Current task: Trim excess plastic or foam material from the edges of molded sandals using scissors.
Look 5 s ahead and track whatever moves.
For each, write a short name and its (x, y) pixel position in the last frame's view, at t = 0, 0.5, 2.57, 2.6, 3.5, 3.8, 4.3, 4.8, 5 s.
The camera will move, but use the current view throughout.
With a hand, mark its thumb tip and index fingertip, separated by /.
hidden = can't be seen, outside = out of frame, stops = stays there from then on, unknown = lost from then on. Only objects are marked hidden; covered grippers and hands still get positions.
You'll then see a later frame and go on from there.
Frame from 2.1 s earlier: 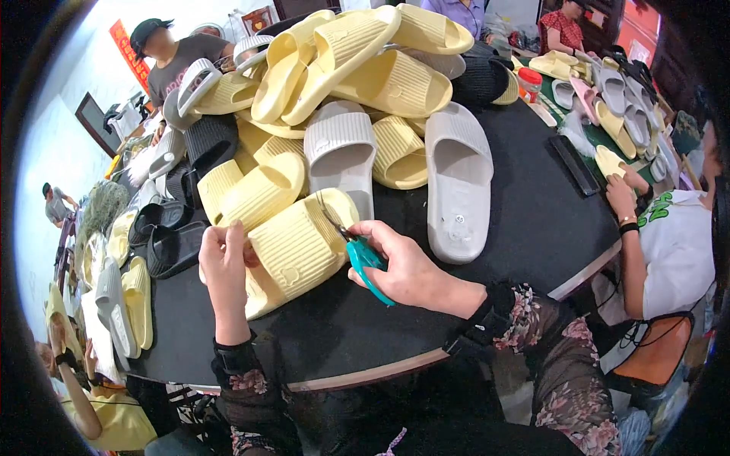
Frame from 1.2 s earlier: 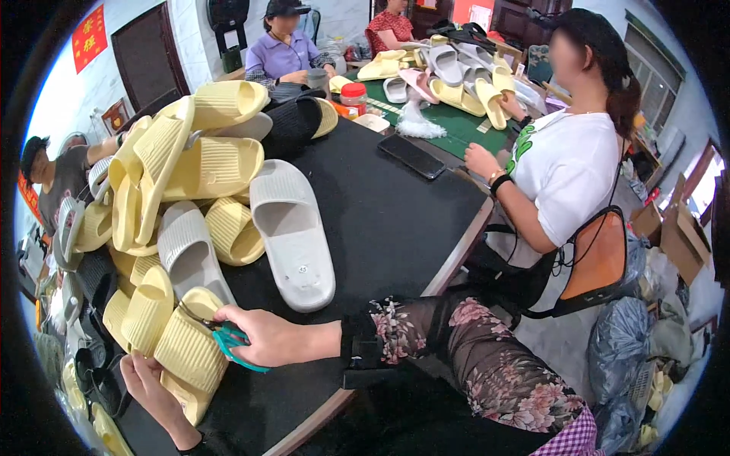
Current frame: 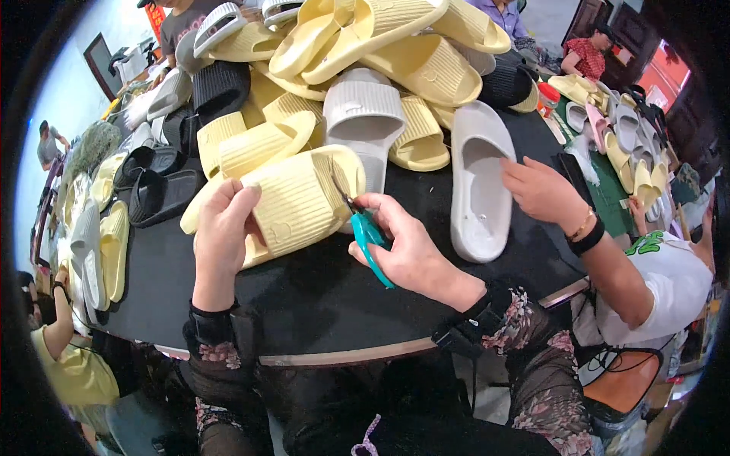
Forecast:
teal-handled scissors: (363, 228) (362, 233) (346, 244) (345, 244) (363, 224) (352, 230) (353, 235) (361, 223) (366, 221)
pair of yellow sandals: (271, 188) (276, 198) (305, 191) (304, 191) (278, 167) (264, 161) (279, 166) (293, 162) (295, 163)
left hand: (252, 187)/(259, 191) (237, 178)/(236, 184) (266, 192)/(273, 186) (267, 193)/(272, 189) (259, 200)/(235, 170) (241, 198)/(216, 170) (247, 205)/(223, 168) (262, 223)/(243, 181) (265, 226)/(253, 186)
right hand: (352, 247)/(358, 204) (353, 250)/(357, 207) (358, 260)/(348, 216) (358, 261)/(348, 217) (360, 245)/(361, 194) (352, 254)/(356, 208) (353, 249)/(354, 210) (355, 246)/(360, 197) (359, 243)/(367, 192)

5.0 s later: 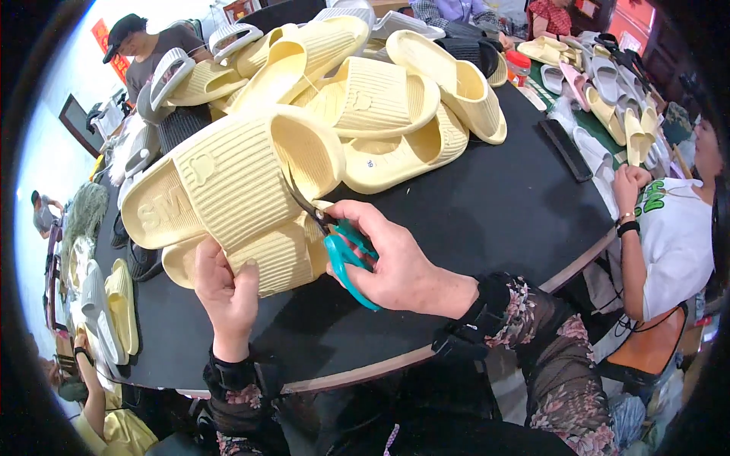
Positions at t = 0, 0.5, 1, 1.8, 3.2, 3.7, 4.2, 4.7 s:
teal-handled scissors: (336, 241) (339, 234) (342, 235) (323, 268) (444, 122) (459, 151) (492, 178) (491, 161)
pair of yellow sandals: (242, 205) (246, 207) (248, 207) (307, 213) (468, 171) stops
left hand: (243, 264)/(223, 227) (243, 269)/(230, 235) (242, 267)/(233, 234) (280, 254)/(263, 216) (469, 316)/(461, 284) (467, 334)/(463, 293) (475, 371)/(479, 332) (422, 330)/(426, 293)
right hand: (334, 264)/(331, 211) (337, 258)/(333, 204) (336, 257)/(334, 206) (329, 302)/(312, 232) (446, 128)/(427, 97) (446, 142)/(438, 146) (512, 132)/(466, 140) (503, 136)/(480, 140)

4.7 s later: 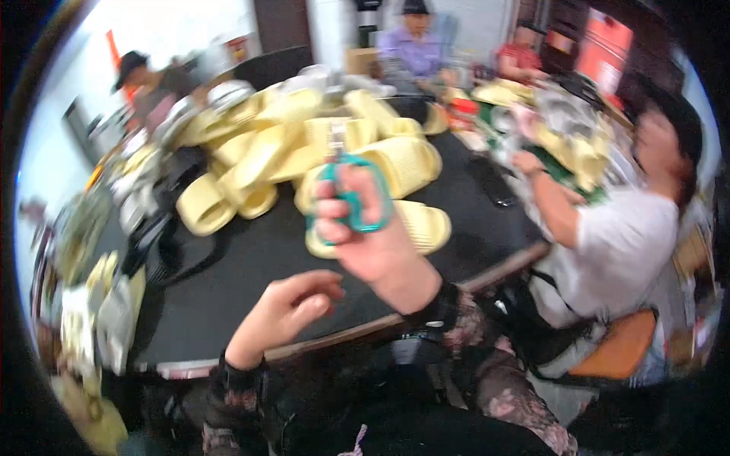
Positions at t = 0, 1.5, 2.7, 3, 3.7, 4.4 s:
teal-handled scissors: (344, 185) (287, 247) (264, 251) (264, 251) (272, 245) (296, 220)
pair of black sandals: (162, 245) (166, 282) hidden hidden (157, 215) (242, 273)
left hand: (325, 298)/(334, 278) (139, 283)/(129, 278) (147, 268)/(138, 264) (147, 265)/(138, 261) (178, 244)/(176, 242) (207, 244)/(214, 267)
right hand: (346, 170)/(341, 174) (282, 254)/(278, 244) (258, 261)/(252, 252) (261, 258)/(253, 246) (267, 243)/(262, 233) (288, 224)/(288, 207)

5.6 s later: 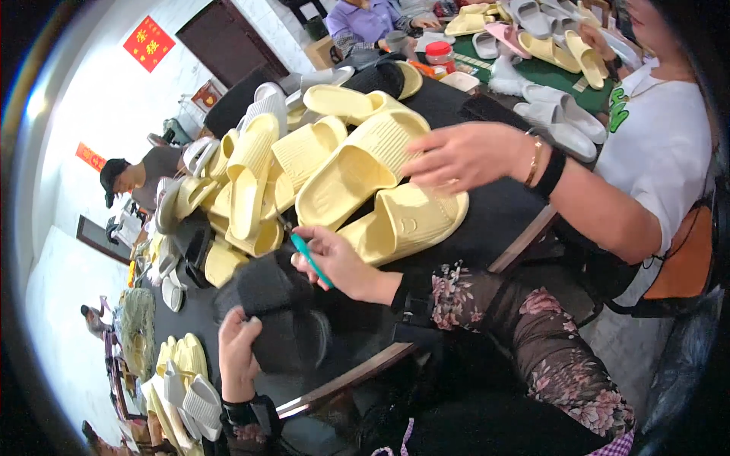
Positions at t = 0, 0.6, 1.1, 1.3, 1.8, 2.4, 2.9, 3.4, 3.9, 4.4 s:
teal-handled scissors: (303, 250) (300, 278) (302, 286) (305, 288) (316, 280) (311, 285) (303, 280) (302, 273) stops
pair of black sandals: (274, 310) (233, 277) (231, 277) (236, 272) (239, 284) (252, 277) (247, 264) stops
left hand: (257, 320)/(255, 307) (229, 287)/(210, 280) (242, 307)/(214, 295) (249, 308)/(220, 292) (258, 303)/(243, 294) (259, 304)/(251, 297) (248, 304)/(244, 296) (248, 302)/(244, 295) stops
right hand: (293, 258)/(293, 234) (296, 299)/(289, 262) (302, 302)/(292, 269) (306, 302)/(296, 270) (310, 290)/(301, 260) (305, 298)/(299, 266) (299, 289)/(290, 259) (297, 284)/(289, 256) stops

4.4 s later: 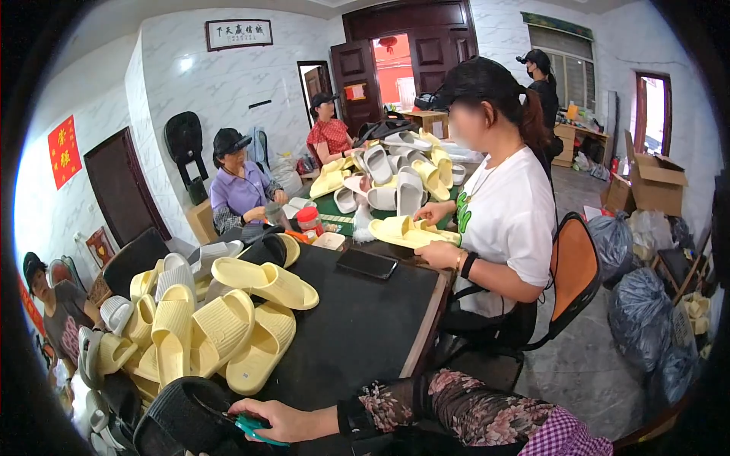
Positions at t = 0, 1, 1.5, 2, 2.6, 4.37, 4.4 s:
teal-handled scissors: (246, 425) (260, 421) (297, 362) (296, 375) (270, 423) (273, 409) (273, 409)
pair of black sandals: (188, 418) (206, 437) (253, 373) (264, 364) stops
left hand: (203, 454)/(193, 448) (213, 450)/(195, 436) (273, 375)/(243, 354) outside unknown
right hand: (248, 431)/(230, 410) (256, 432)/(237, 405) (292, 366)/(271, 328) (289, 379)/(269, 349) (261, 432)/(244, 410) (265, 415)/(249, 400) (266, 415)/(249, 400)

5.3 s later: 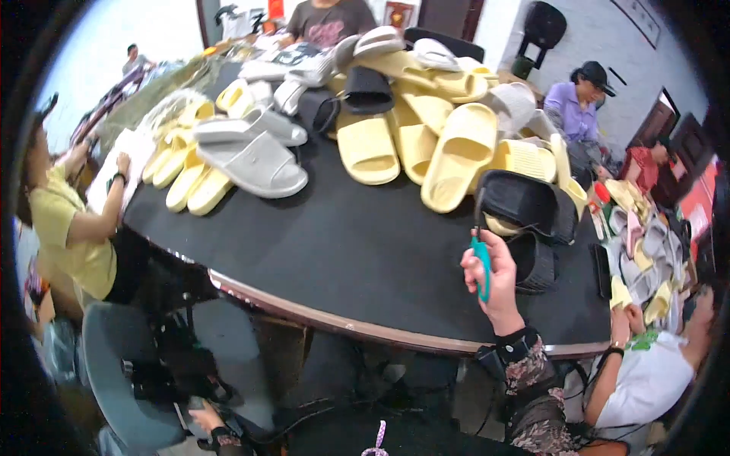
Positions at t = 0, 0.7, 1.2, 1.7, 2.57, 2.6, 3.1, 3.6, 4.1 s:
teal-handled scissors: (479, 251) (464, 254) (492, 263) (469, 247) (464, 243) (462, 244) (450, 249) (455, 251) (463, 245)
pair of light gray sandals: (253, 152) (253, 152) (237, 149) (242, 152) (394, 141) (395, 144) (405, 155) (407, 162) (408, 169)
left hand: (203, 401)/(190, 410) (169, 212)/(169, 204) (252, 140)/(235, 119) (243, 138)/(233, 133) (373, 155)/(365, 128) (375, 158)/(368, 130) (380, 183)/(365, 143) (384, 201)/(373, 159) (389, 216)/(387, 175)
right hand: (468, 258)/(476, 232) (455, 262)/(458, 236) (484, 276)/(485, 241) (461, 262)/(460, 227) (450, 256)/(461, 219) (449, 255)/(461, 219) (441, 262)/(451, 227) (445, 260)/(456, 228) (451, 258)/(465, 224)

